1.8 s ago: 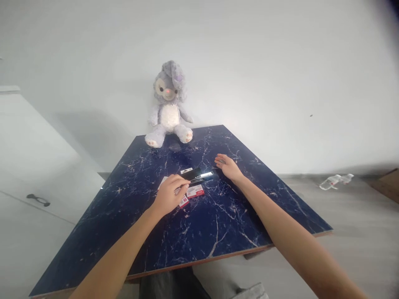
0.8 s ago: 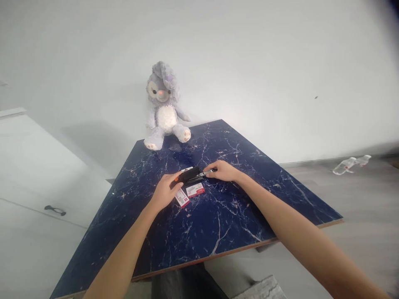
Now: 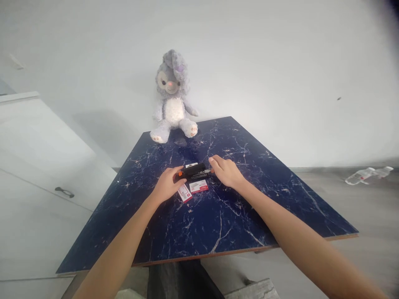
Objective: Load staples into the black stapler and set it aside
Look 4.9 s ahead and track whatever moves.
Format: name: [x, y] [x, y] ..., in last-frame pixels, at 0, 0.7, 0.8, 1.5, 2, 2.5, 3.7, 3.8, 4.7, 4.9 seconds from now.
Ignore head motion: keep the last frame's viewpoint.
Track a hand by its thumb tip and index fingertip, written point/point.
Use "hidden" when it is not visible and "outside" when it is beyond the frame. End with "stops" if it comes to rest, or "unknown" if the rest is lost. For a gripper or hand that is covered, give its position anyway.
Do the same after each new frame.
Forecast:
black stapler: [194, 171] [193, 172] [192, 172] [196, 171] [194, 171] [200, 169] [200, 178] stops
red and white staple box: [199, 187] [199, 187] [199, 187] [199, 187] [199, 187] [205, 201] [188, 189] [188, 196] stops
red and white staple box: [185, 194] [185, 194] [185, 194] [185, 194] [185, 194] [185, 194] [185, 194] [176, 198] [188, 187] [189, 186]
left hand: [184, 179]/[183, 167] [185, 179]/[181, 164] [184, 180]/[181, 164] [193, 182]/[189, 175] [196, 184]/[193, 172] [209, 208]/[200, 197] [196, 200]/[196, 178] [189, 202]/[191, 180] [196, 199]/[197, 172] [197, 197]/[195, 168]
right hand: [211, 159]/[209, 165] [209, 161]/[204, 162] [209, 160]/[204, 162] [210, 166]/[214, 152] [202, 176]/[200, 157] [201, 166]/[202, 155] [205, 197]/[198, 159] stops

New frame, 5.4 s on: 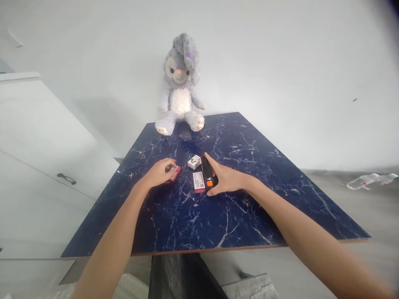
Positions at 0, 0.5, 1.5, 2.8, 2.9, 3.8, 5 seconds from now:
black stapler: [208, 172] [208, 171] [208, 171] [208, 171] [207, 170] [208, 170] [221, 154]
red and white staple box: [175, 172] [184, 171] [199, 178] [199, 176] [199, 174] [198, 174] [216, 160]
small white box with black print: [195, 162] [195, 162] [197, 161] [197, 164] [198, 162] [197, 159] [213, 151]
left hand: [177, 170]/[177, 169] [189, 180]/[190, 165] [191, 165]/[198, 162] [203, 190]/[190, 154] [202, 188]/[189, 154] [194, 172]/[194, 156] [219, 171]/[216, 150]
right hand: [210, 196]/[206, 152] [210, 195]/[206, 151] [210, 195]/[206, 151] [208, 191]/[206, 151] [208, 190]/[206, 151] [208, 189]/[205, 153] [222, 169]/[221, 143]

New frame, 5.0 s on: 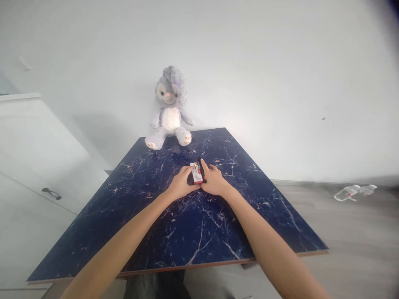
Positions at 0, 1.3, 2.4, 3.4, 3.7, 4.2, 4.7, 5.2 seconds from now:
black stapler: [202, 169] [239, 154] [241, 153] [239, 153] [238, 152] [239, 153] [239, 155] [235, 154]
red and white staple box: [197, 175] [231, 159] [232, 159] [231, 159] [229, 158] [231, 159] [232, 160] [229, 160]
small white box with black print: [195, 167] [229, 154] [230, 154] [228, 154] [227, 152] [229, 154] [228, 156] [225, 155]
left hand: [200, 186]/[197, 166] [227, 172]/[228, 171] [227, 171]/[230, 171] [219, 181]/[222, 178] [219, 182]/[222, 177] [220, 183]/[223, 187] [214, 187]/[217, 188] [171, 190]/[172, 194]
right hand: [203, 184]/[202, 159] [230, 163]/[233, 156] [232, 165]/[234, 155] [230, 164]/[235, 154] [228, 163]/[231, 153] [232, 165]/[236, 153] [230, 165]/[246, 154] [226, 165]/[242, 152]

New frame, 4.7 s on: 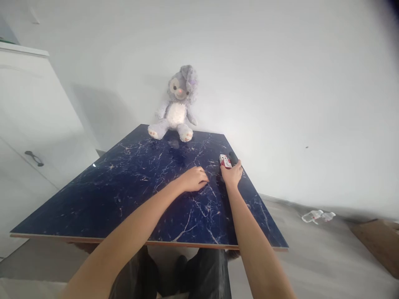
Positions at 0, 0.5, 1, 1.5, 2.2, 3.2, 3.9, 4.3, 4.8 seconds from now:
left hand: [207, 181]/[208, 183] [168, 175]/[167, 180] [179, 175]/[185, 167] [180, 172]/[184, 167] [180, 172]/[184, 168] [179, 171]/[183, 168] [177, 171]/[183, 168] [173, 166]/[182, 164] [135, 156]/[139, 156]
right hand: [223, 166]/[239, 159] [219, 165]/[236, 157] [182, 171]/[183, 163] [182, 171]/[184, 163] [183, 171]/[184, 163] [182, 171]/[184, 163] [182, 171]/[184, 164] [192, 162]/[191, 157] [226, 161]/[228, 160]

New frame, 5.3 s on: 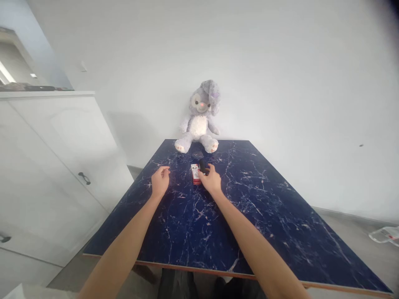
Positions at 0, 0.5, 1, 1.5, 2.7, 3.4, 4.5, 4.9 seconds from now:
black stapler: [204, 169] [170, 170] [174, 171] stops
red and white staple box: [196, 174] [161, 170] [165, 169] stops
small white box with black print: [195, 167] [170, 164] stops
left hand: [166, 170]/[169, 168] [154, 172]/[155, 167] [163, 173]/[164, 169] [162, 174]/[161, 166] [164, 175]/[162, 168] [163, 174]/[162, 168] [158, 168]/[158, 166] [159, 170]/[161, 171]
right hand: [200, 171]/[207, 165] [183, 170]/[188, 160] [182, 176]/[183, 163] [189, 173]/[192, 164] [197, 162]/[187, 162] [197, 162]/[188, 162] [184, 168]/[182, 171] [184, 168]/[183, 171]

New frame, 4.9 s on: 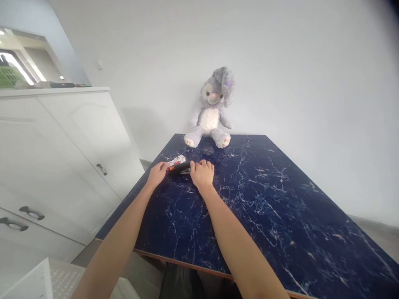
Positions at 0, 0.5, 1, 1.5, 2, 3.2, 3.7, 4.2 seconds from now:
red and white staple box: [173, 163] [172, 162] [172, 162] [171, 162] [161, 161] hidden hidden hidden
left hand: [168, 163]/[170, 165] [168, 164]/[169, 163] [167, 165]/[168, 162] [166, 164]/[167, 161] [157, 162]/[157, 160] [168, 166]/[170, 167] [174, 166]/[175, 165] [167, 170]/[163, 171]
right hand: [193, 162]/[191, 166] [192, 162]/[191, 166] [194, 162]/[195, 165] [201, 164]/[201, 165] [204, 159]/[204, 158] [211, 174]/[209, 172] [207, 178]/[204, 177] [205, 181]/[203, 179]

